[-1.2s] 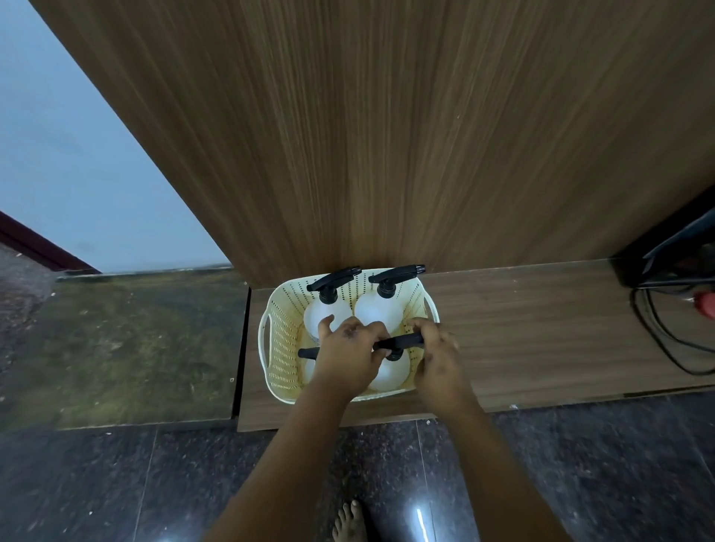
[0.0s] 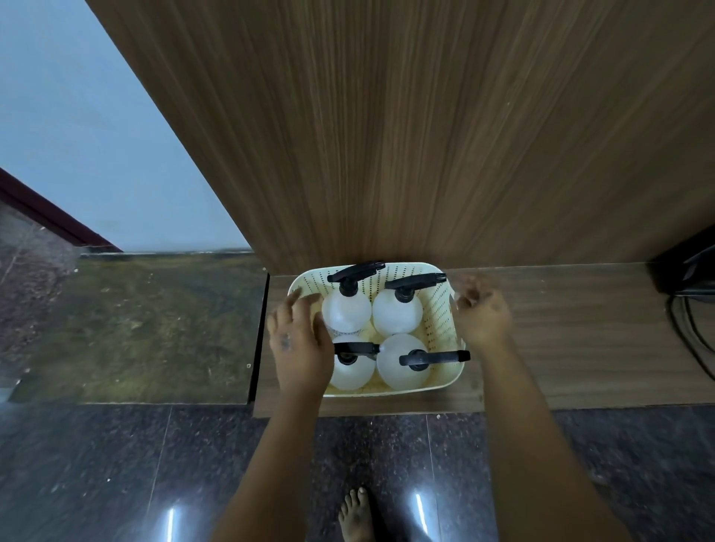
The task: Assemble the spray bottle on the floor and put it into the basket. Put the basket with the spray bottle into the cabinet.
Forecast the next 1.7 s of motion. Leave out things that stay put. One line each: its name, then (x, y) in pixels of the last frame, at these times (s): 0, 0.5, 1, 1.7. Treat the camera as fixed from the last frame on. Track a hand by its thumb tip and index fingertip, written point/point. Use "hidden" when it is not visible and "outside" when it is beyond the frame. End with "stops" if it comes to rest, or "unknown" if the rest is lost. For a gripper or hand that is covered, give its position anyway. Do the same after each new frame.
cream plastic basket: (372, 330) (373, 332) (387, 357) (435, 523)
white spray bottle with black nozzle: (407, 361) (407, 362) (420, 382) (469, 541)
white spray bottle with black nozzle: (350, 362) (351, 367) (370, 413) outside
white spray bottle with black nozzle: (347, 304) (349, 306) (359, 327) (399, 478)
white spray bottle with black nozzle: (399, 307) (400, 309) (412, 329) (463, 472)
left hand: (316, 319)/(316, 300) (295, 330)/(289, 326) (298, 349)/(294, 335) (318, 499)/(316, 481)
right hand: (458, 292)/(461, 282) (457, 314)/(451, 309) (477, 333)/(465, 320) (543, 485)/(527, 463)

